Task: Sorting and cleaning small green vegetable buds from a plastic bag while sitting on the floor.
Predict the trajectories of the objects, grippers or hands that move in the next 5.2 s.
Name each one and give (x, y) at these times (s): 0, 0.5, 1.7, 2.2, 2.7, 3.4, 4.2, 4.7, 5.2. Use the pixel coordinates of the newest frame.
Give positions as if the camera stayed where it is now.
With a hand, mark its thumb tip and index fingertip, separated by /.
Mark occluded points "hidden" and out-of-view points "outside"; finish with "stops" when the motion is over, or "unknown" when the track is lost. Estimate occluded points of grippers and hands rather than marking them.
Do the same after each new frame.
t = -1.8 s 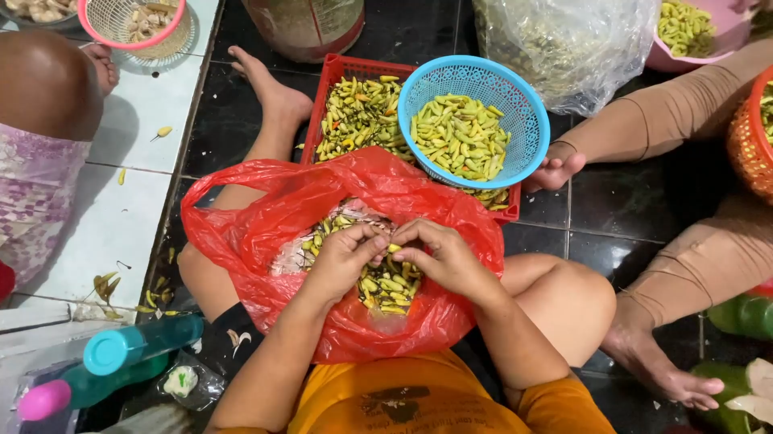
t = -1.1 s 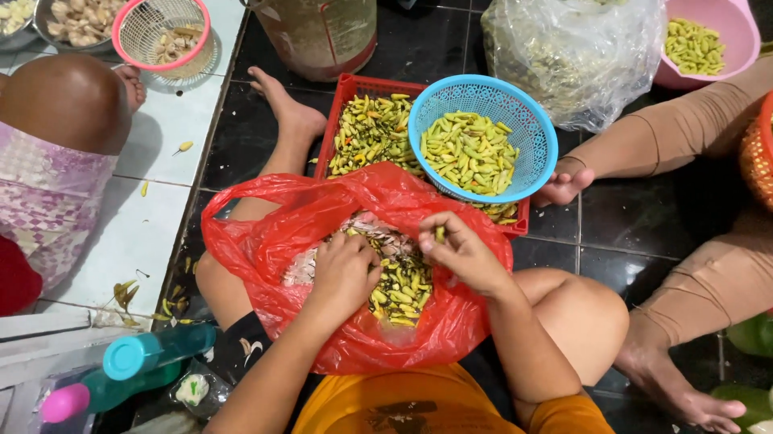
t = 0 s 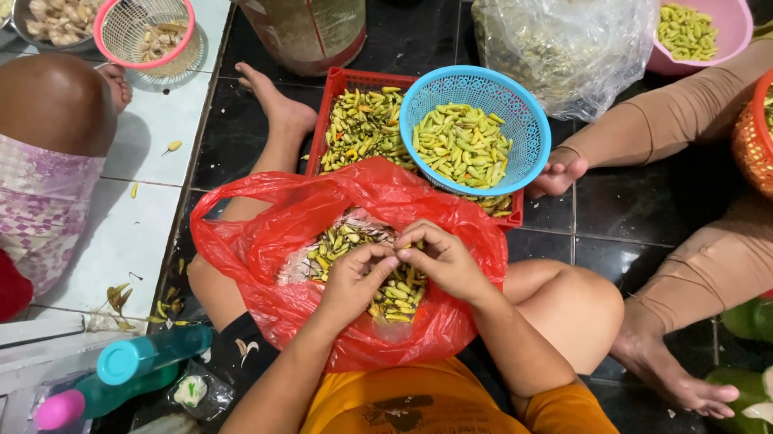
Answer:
handful of small green chilies: (413, 246) (427, 225) (407, 245) (403, 244) (441, 227) (426, 238) (410, 251) (399, 254) (416, 254)
left hand: (395, 263)/(397, 262) (386, 269)/(387, 264) (390, 259)/(389, 253) (389, 251)/(391, 252) (383, 259)/(382, 254) (374, 260)/(372, 240) (92, 286)/(68, 275) (386, 264)/(380, 250) (390, 257)/(390, 262)
right hand: (400, 256)/(396, 248) (423, 228)/(419, 219) (398, 251)/(397, 239) (406, 242)/(400, 237) (441, 209)/(433, 210) (396, 262)/(400, 257) (400, 262)/(400, 249) (394, 257)/(393, 249) (400, 263)/(403, 256)

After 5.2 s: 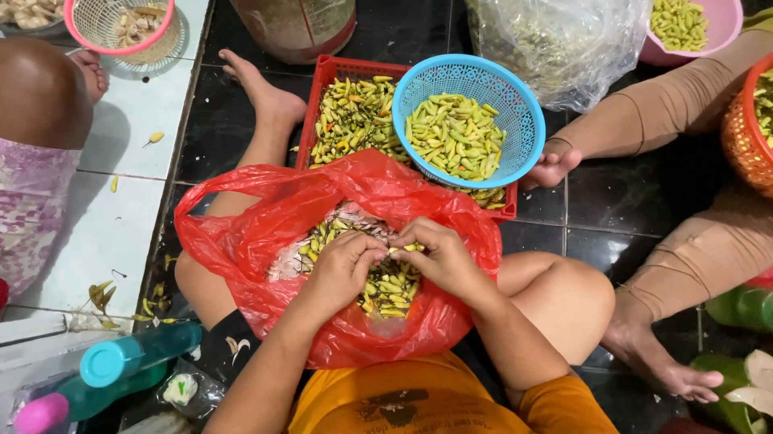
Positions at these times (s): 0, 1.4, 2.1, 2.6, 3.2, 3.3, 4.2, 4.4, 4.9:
handful of small green chilies: (409, 247) (416, 241) (409, 240) (439, 214) (416, 244) (417, 239) (430, 226) (430, 222) (429, 231)
left hand: (384, 250)/(383, 255) (388, 257)/(395, 257) (392, 262)/(395, 266) (400, 253)/(395, 251) (384, 253)/(383, 243) (385, 259)/(384, 252) (370, 264)/(377, 248) (400, 261)/(399, 264) (372, 256)/(378, 248)
right hand: (393, 256)/(396, 249) (400, 249)/(399, 238) (398, 235)/(394, 235) (444, 196)/(433, 194) (393, 256)/(391, 244) (395, 250)/(393, 236) (426, 228)/(418, 222) (427, 231)/(414, 212) (417, 237)/(410, 232)

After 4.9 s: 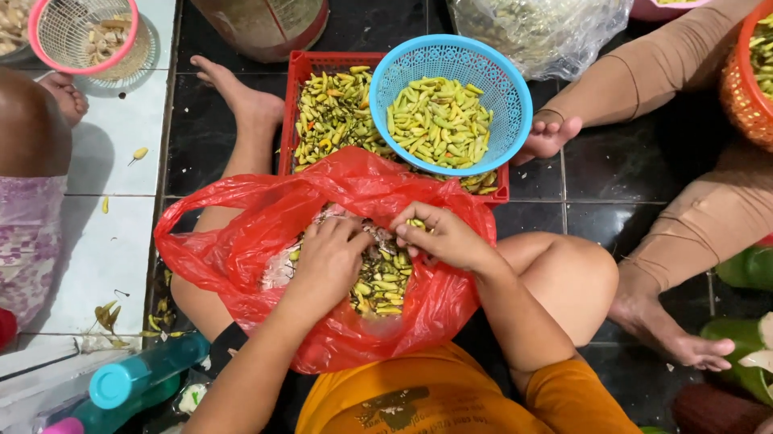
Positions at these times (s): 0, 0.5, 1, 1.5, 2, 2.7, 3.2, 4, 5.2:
handful of small green chilies: (415, 224) (410, 241) (395, 242) (394, 240) (395, 236) (402, 238) (446, 222) (414, 232) (439, 216)
left hand: (360, 255)/(367, 245) (372, 263)/(366, 256) (364, 256)/(353, 237) (365, 262)/(365, 244) (362, 255)/(364, 246) (358, 255)/(357, 237) (404, 246)/(396, 248) (384, 248)/(381, 239) (394, 249)/(390, 243)
right hand: (404, 231)/(397, 227) (395, 253)/(392, 246) (376, 259)/(378, 236) (374, 248)/(373, 236) (377, 248)/(375, 224) (396, 223)/(388, 216) (436, 231)/(425, 225) (396, 239)/(391, 236) (426, 222)/(421, 213)

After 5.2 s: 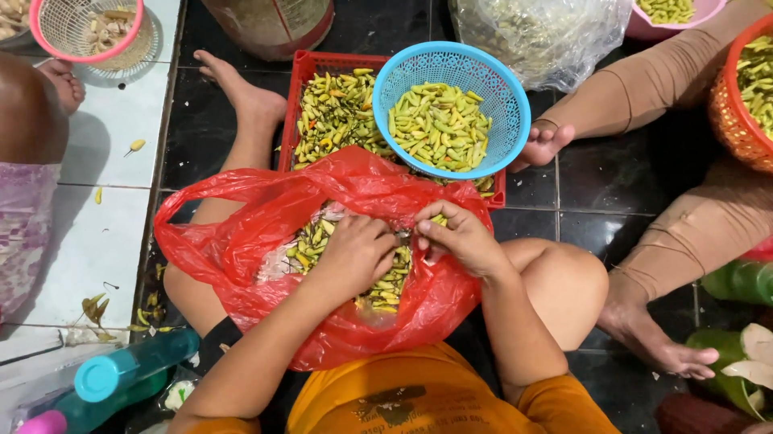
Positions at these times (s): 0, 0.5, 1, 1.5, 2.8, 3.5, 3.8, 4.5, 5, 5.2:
handful of small green chilies: (437, 221) (411, 242) (428, 224) (436, 223) (410, 253) (403, 252) (437, 228) (427, 233) (411, 247) (423, 230)
left hand: (391, 252)/(388, 246) (382, 257)/(384, 251) (380, 259)/(385, 247) (385, 255)/(384, 249) (389, 262)/(398, 285) (389, 271)/(385, 280) (349, 250)/(362, 232) (384, 253)/(378, 245) (377, 250)/(382, 245) (375, 248)/(379, 241)
right hand: (425, 227)/(420, 217) (398, 259)/(395, 240) (425, 229)/(423, 220) (418, 229)/(418, 220) (395, 266)/(388, 248) (396, 255)/(390, 247) (436, 222)/(428, 210) (409, 239)/(406, 227) (396, 252)/(396, 240) (413, 231)/(410, 224)

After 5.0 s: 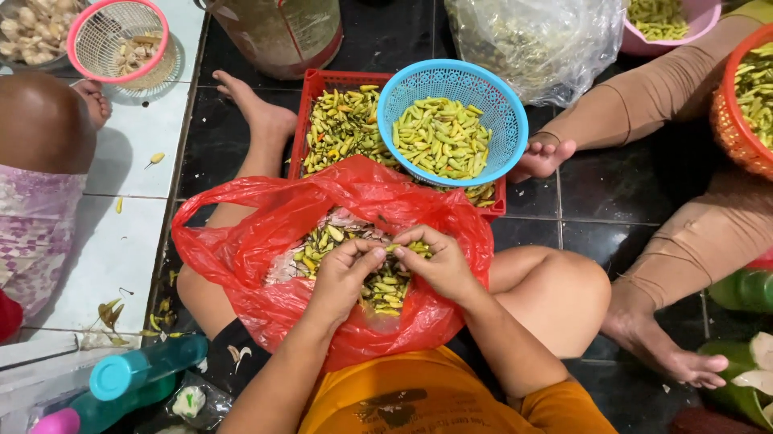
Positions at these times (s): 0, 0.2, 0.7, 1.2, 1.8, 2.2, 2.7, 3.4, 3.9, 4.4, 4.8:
handful of small green chilies: (414, 250) (425, 233) (444, 239) (427, 244) (418, 249) (456, 275) (425, 244) (457, 216) hidden hidden hidden
left hand: (381, 252)/(386, 247) (379, 249)/(383, 244) (413, 267)/(398, 263) (401, 263)/(405, 257) (396, 267)/(396, 263) (400, 285)/(389, 277) (379, 266)/(370, 251) (386, 261)/(389, 261) (387, 257)/(383, 253) (384, 257)/(386, 246) (390, 264)/(396, 266)
right hand: (400, 254)/(399, 243) (416, 234)/(413, 227) (440, 215)/(428, 215) (412, 246)/(408, 236) (412, 242)/(408, 244) (448, 285)/(444, 284) (409, 256)/(404, 241) (454, 200)/(445, 197) (459, 114)/(471, 100) (393, 255)/(393, 246) (406, 267)/(410, 257)

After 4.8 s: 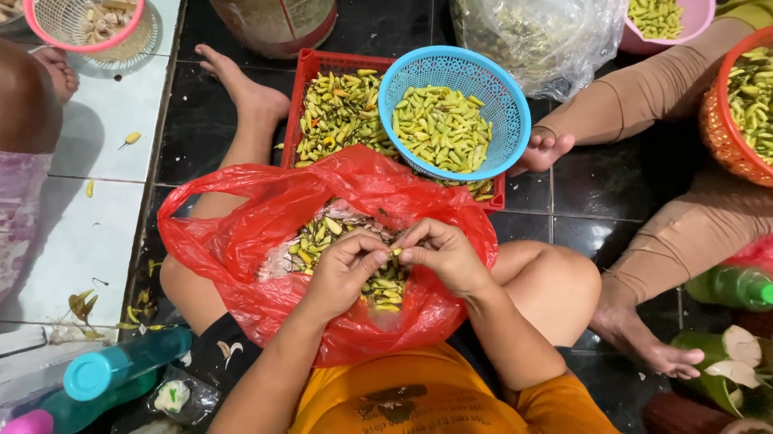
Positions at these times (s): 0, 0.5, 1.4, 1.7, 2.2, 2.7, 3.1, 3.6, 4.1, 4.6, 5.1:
handful of small green chilies: (396, 252) (411, 257) (434, 266) (411, 274) (405, 290) (412, 272) (418, 259) (404, 264) stops
left hand: (385, 253)/(391, 255) (378, 266)/(381, 248) (397, 307)/(392, 275) (402, 287)/(397, 280) (391, 288)/(389, 291) (358, 269)/(355, 263) (363, 268)/(360, 258) (376, 276)/(377, 277) (375, 277)/(377, 276) (365, 274)/(359, 266) (387, 289)/(384, 284)
right hand: (400, 256)/(404, 247) (409, 269)/(406, 264) (424, 272)/(421, 266) (410, 278)/(405, 270) (406, 277)/(400, 278) (420, 246)/(410, 244) (401, 270)/(401, 259) (385, 280)/(384, 259) (405, 253)/(398, 247) (407, 284)/(403, 278) (397, 273)/(393, 265)

